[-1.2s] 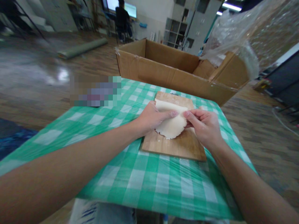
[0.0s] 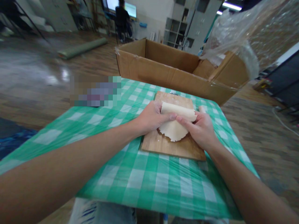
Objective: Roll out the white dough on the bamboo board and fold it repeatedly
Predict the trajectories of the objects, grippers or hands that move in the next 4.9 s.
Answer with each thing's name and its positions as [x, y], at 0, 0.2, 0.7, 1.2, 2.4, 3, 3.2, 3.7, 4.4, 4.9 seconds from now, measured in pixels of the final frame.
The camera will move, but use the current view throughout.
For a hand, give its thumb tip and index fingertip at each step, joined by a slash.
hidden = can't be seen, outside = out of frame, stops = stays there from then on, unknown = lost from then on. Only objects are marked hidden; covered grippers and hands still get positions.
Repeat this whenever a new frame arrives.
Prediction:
white dough sheet: [176, 121] [177, 122] [180, 121] [183, 120] [182, 122] [180, 121] [178, 119] [176, 118] [173, 117] [172, 115]
left hand: [180, 119]/[177, 116] [180, 118]/[178, 117] [181, 118]/[178, 117] [180, 117]/[177, 119] [178, 118]/[178, 119] [180, 117]/[178, 116] [178, 114]/[176, 114] [179, 114]/[176, 112] [181, 115]/[176, 108] [180, 114]/[176, 109]

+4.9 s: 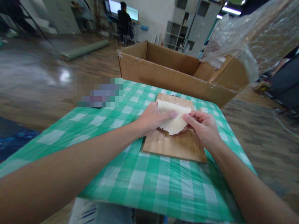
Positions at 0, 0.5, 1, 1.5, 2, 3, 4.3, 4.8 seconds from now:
white dough sheet: [173, 117] [179, 121] [180, 121] [182, 119] [184, 119] [181, 118] [174, 115] [176, 116]
left hand: [181, 116]/[177, 111] [182, 120]/[181, 117] [180, 118]/[178, 119] [178, 117]/[178, 120] [177, 118]/[177, 121] [175, 113]/[174, 116] [180, 114]/[177, 110] [182, 118]/[179, 113]
right hand: [183, 117]/[181, 120] [179, 119]/[178, 119] [180, 118]/[180, 115] [182, 117]/[180, 114] [183, 116]/[182, 114] [183, 117]/[182, 116] [184, 115]/[182, 120] [181, 119]/[179, 120]

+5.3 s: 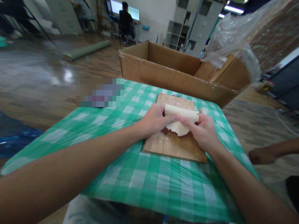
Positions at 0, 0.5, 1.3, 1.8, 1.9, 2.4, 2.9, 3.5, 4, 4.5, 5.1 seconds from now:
white dough sheet: [180, 118] [182, 117] [187, 118] [186, 118] [185, 119] [181, 116] [178, 117] [175, 116] [175, 115] [180, 114] [185, 116]
left hand: [181, 120]/[179, 119] [179, 116]/[178, 120] [182, 113]/[176, 119] [184, 115]/[181, 118] [186, 117]/[183, 117] [184, 117]/[180, 115] [186, 118]/[181, 114] [183, 116]/[178, 113] [182, 116]/[179, 113] [182, 116]/[179, 115] [184, 118]/[181, 119]
right hand: [180, 119]/[179, 119] [181, 117]/[181, 114] [184, 115]/[185, 116] [183, 116]/[183, 117] [183, 116]/[182, 117] [184, 115]/[180, 121] [184, 116]/[180, 122] [183, 117]/[181, 125] [184, 115]/[181, 122] [185, 116]/[182, 116] [183, 117]/[182, 117]

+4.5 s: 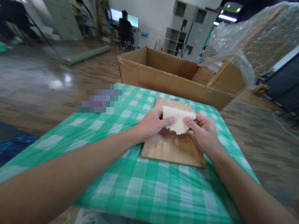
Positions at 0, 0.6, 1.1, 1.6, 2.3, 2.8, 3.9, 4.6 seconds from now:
white dough sheet: [178, 119] [183, 120] [184, 122] [179, 121] [177, 117] [182, 121] [185, 120] [187, 122]
left hand: [180, 121]/[177, 120] [182, 122]/[179, 124] [179, 118]/[176, 123] [182, 123]/[180, 123] [176, 114]/[175, 117] [181, 115]/[179, 122] [182, 125]/[177, 126] [181, 119]/[177, 126]

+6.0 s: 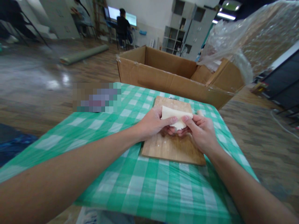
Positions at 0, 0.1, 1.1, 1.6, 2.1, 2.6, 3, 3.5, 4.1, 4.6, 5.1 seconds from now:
white dough sheet: [177, 117] [176, 116] [180, 118] [179, 117] [176, 118] [180, 124] [179, 126] [180, 120] [188, 116] [169, 132] [167, 134]
left hand: [182, 120]/[177, 122] [182, 120]/[177, 122] [183, 122]/[177, 125] [174, 118]/[175, 120] [172, 113]/[171, 117] [172, 109]/[172, 105] [179, 122]/[178, 121] [176, 117]/[172, 114] [173, 124]/[173, 123] [165, 113]/[168, 112] [164, 115]/[163, 112]
right hand: [183, 117]/[178, 123] [182, 118]/[178, 123] [176, 122]/[177, 129] [180, 119]/[178, 122] [178, 125]/[188, 103] [190, 111]/[187, 114] [190, 110]/[187, 113] [195, 108]/[190, 112] [201, 106]/[195, 110] [175, 139]/[168, 138] [167, 138]/[167, 119]

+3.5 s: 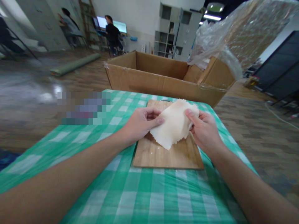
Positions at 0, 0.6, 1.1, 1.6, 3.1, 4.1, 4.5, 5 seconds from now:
white dough sheet: [173, 123] [182, 118] [163, 137] [162, 139] [170, 139] [168, 128] stops
wooden rolling pin: [192, 115] [192, 115] [192, 115] [192, 115] [207, 138] [176, 118] [165, 127] [169, 113]
left hand: [168, 120]/[164, 118] [166, 128]/[166, 127] [157, 117]/[161, 116] [157, 119]/[157, 115] [172, 160]/[175, 129] [165, 126]/[162, 127] [161, 118]/[157, 110] [160, 102]/[155, 103]
right hand: [187, 109]/[183, 113] [193, 106]/[187, 111] [168, 145]/[162, 144] [161, 144]/[161, 123] [196, 123]/[204, 124] [188, 128]/[189, 128] [171, 125]/[171, 119] [171, 100]/[172, 103]

